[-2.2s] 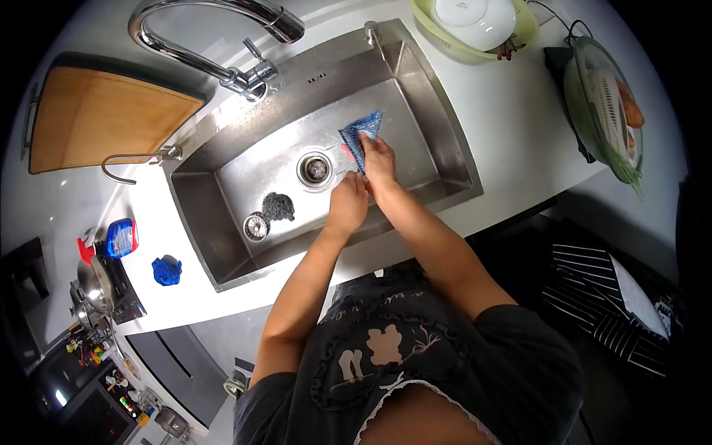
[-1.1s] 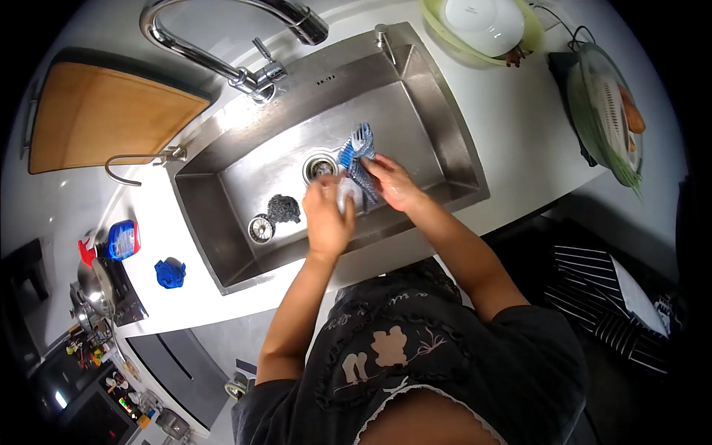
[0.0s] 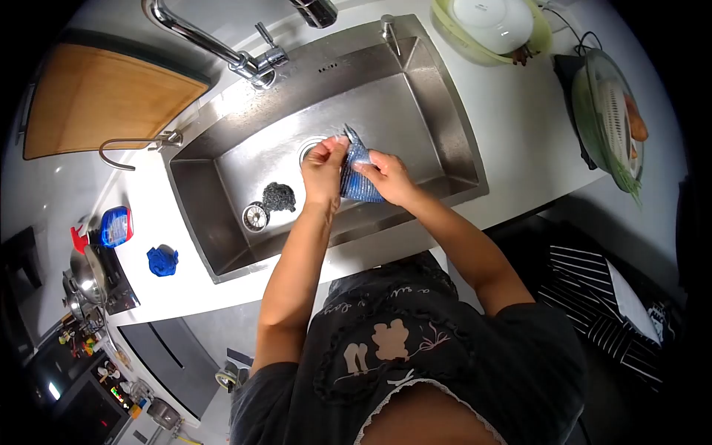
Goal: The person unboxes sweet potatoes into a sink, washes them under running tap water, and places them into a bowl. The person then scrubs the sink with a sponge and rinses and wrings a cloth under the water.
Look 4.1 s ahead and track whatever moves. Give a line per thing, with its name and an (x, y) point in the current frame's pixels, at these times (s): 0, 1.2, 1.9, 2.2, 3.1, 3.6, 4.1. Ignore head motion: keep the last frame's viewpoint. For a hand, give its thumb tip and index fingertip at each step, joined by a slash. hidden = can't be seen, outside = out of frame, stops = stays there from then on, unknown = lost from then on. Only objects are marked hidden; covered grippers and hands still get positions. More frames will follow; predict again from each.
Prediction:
metal fork: (347, 135) (346, 158) (337, 155) (333, 154) (339, 158) (376, 114) (351, 95)
blue mesh sponge: (358, 172) (386, 126) (343, 150) (367, 132) (387, 155) (380, 153) (380, 153)
chrome faucet lever: (265, 34) (265, 34) (265, 34) (265, 34) (265, 34) (265, 34) (284, 30)
left hand: (342, 140)/(343, 141) (349, 173)/(347, 177) (345, 172)/(349, 172) (336, 167)/(343, 172) (340, 128)/(345, 139) (309, 76)/(299, 65) (291, 28)/(283, 26)
right hand: (358, 171)/(366, 175) (391, 124)/(377, 124) (352, 141)/(343, 146) (374, 131)/(359, 132) (378, 154)/(391, 137) (371, 99)/(362, 103) (350, 68)/(337, 81)

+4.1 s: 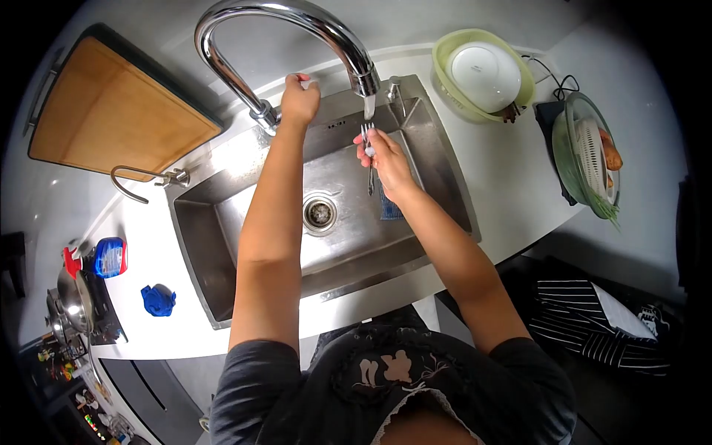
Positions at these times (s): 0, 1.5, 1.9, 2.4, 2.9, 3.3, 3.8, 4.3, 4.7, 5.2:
metal fork: (369, 156) hidden hidden (353, 205) (355, 203) (357, 201) (370, 161) (369, 180) (367, 158) (373, 140)
left hand: (313, 83)/(304, 80) (366, 139)/(376, 148) (359, 138)/(373, 137) (376, 154)/(376, 157) (380, 153)/(377, 141) (376, 145)/(377, 154) (371, 170)/(374, 176) (360, 221)/(359, 211) (318, 143)/(317, 132) (313, 110)/(304, 92)
right hand: (370, 131)/(356, 142) (375, 139)/(367, 128) (375, 141)/(370, 133) (369, 145)/(371, 147) (371, 127)/(355, 129) (384, 144)/(367, 143) (377, 137)/(366, 143) (370, 141)/(362, 148) (375, 131)/(365, 129) (381, 117)/(374, 114)

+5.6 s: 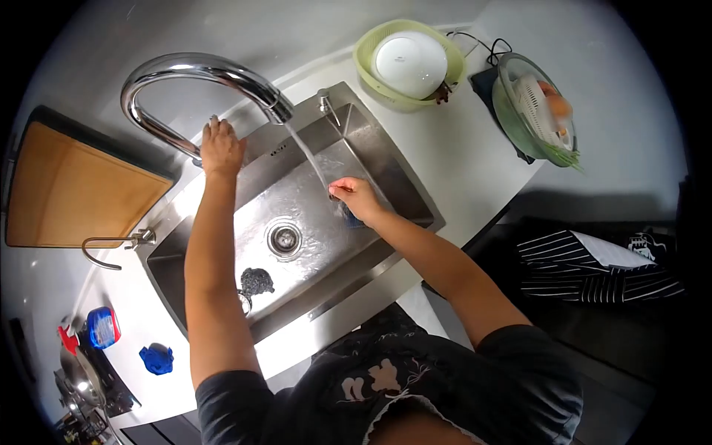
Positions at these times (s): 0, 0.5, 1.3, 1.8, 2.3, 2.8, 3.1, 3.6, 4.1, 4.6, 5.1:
metal fork: (337, 200) (407, 64) (408, 95) stops
blue mesh sponge: (354, 218) (354, 218) (357, 200) (340, 192) (306, 208) (307, 201) (306, 203) (305, 205) (312, 204) (308, 207) (322, 220)
chrome faucet lever: (215, 122) (217, 122) (222, 122) (232, 123) stops
curved chrome faucet spout: (198, 66) (198, 66) (198, 66) (242, 85) (192, 123) stops
left hand: (246, 141)/(229, 125) (243, 145)/(230, 127) (242, 132)/(224, 111) (263, 141)/(279, 90) (231, 220)/(222, 172) (237, 300)/(234, 285) (241, 301)/(239, 288) (250, 296)/(248, 284) (257, 303)/(254, 291) (288, 261)/(286, 249) (303, 200)/(303, 192)
right hand: (332, 187)/(330, 186) (430, 64)/(424, 61) (344, 220)/(359, 193) (343, 189)/(339, 186) (313, 199)/(304, 204) (300, 197)/(304, 193) (296, 183)/(303, 190) (297, 201)/(302, 198) (298, 201)/(306, 199) (303, 187)/(305, 195) (320, 205)/(314, 208)

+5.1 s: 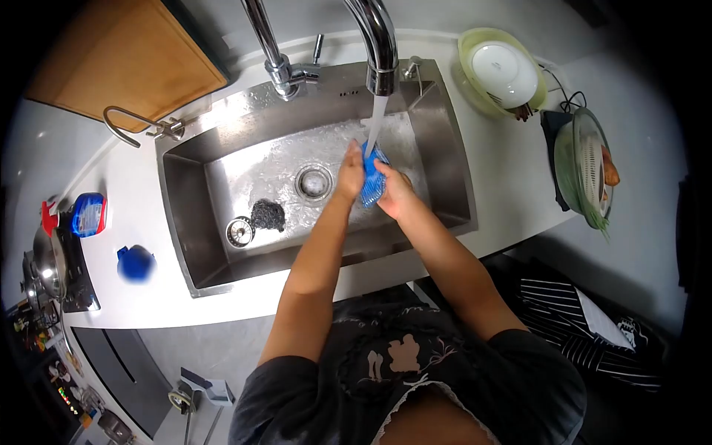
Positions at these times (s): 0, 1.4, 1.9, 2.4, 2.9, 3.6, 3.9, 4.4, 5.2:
blue mesh sponge: (372, 176) (361, 151) (359, 153) (360, 169) (362, 166) (378, 141) (397, 135) (379, 191) (248, 175)
chrome faucet lever: (318, 48) (318, 48) (318, 48) (320, 42) (319, 41) (305, 37) (306, 49) stops
round metal sink strainer: (239, 231) (239, 231) (239, 231) (239, 231) (239, 231) (239, 231) (239, 231) (237, 233) (217, 186)
left hand: (360, 149)/(359, 143) (360, 179)/(351, 157) (315, 158)/(319, 148) (331, 75)/(328, 66) (324, 68)/(322, 52) (328, 62)/(315, 46) (314, 89)/(314, 72) (237, 245)/(228, 223) (225, 199)/(221, 181)
right hand: (376, 160)/(367, 162) (351, 151)/(351, 149) (348, 145)/(352, 149) (361, 138)/(359, 139) (357, 131)/(354, 144) (364, 140)/(366, 135) (371, 130)/(387, 139) (360, 191)/(372, 187) (229, 187)/(230, 169)

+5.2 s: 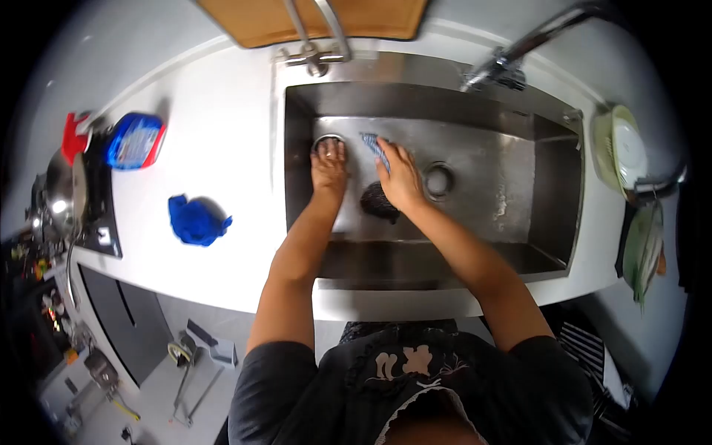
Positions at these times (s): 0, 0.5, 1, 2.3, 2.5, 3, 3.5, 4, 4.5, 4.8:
blue mesh sponge: (376, 149) (351, 149) stops
chrome faucet lever: (515, 69) (515, 69) (515, 69) (515, 69) (515, 69) (510, 60) (530, 66) stops
dark blue cloth: (197, 220) (198, 222) (305, 245) (592, 263) stops
left hand: (340, 169)/(340, 145) (203, 216)/(186, 204) (301, 270)/(304, 252) (561, 251)/(568, 235) (528, 206)/(526, 187) (520, 161)/(523, 159) (546, 162)/(540, 173) (553, 141)/(561, 145) (553, 135)/(568, 139) (576, 184)/(562, 172)
right hand: (378, 161)/(383, 140) (383, 208)/(383, 185) (473, 255)/(471, 239) (595, 237)/(606, 226) (581, 165)/(586, 143) (533, 68)/(519, 54) (553, 173)/(525, 173) (590, 135)/(589, 113) (582, 138)/(587, 116) (593, 204)/(573, 182)

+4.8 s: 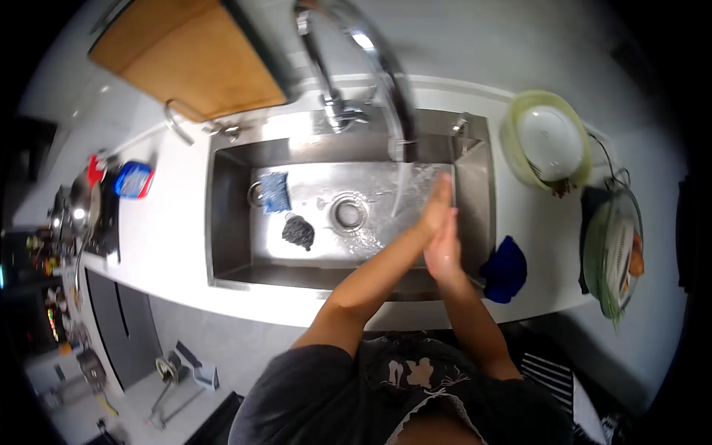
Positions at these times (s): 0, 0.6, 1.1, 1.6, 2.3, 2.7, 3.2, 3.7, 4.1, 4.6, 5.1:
left hand: (451, 189)/(446, 182) (445, 220)/(441, 222) (442, 255)/(449, 235) (425, 235)/(420, 234) (396, 187)/(401, 180) (412, 173)/(412, 177) (406, 215)/(398, 194) (397, 208)/(399, 203) (399, 205)/(416, 202) (405, 215)/(415, 204) (414, 186)/(411, 180)
right hand: (464, 203)/(447, 187) (449, 210)/(412, 212) (433, 208)/(426, 220) (413, 226)/(392, 232) (391, 170)/(383, 176) (415, 182)/(398, 183) (413, 149)/(394, 153) (426, 151)/(406, 146) (432, 151)/(412, 146) (433, 153)/(414, 147) (394, 173)/(396, 170)

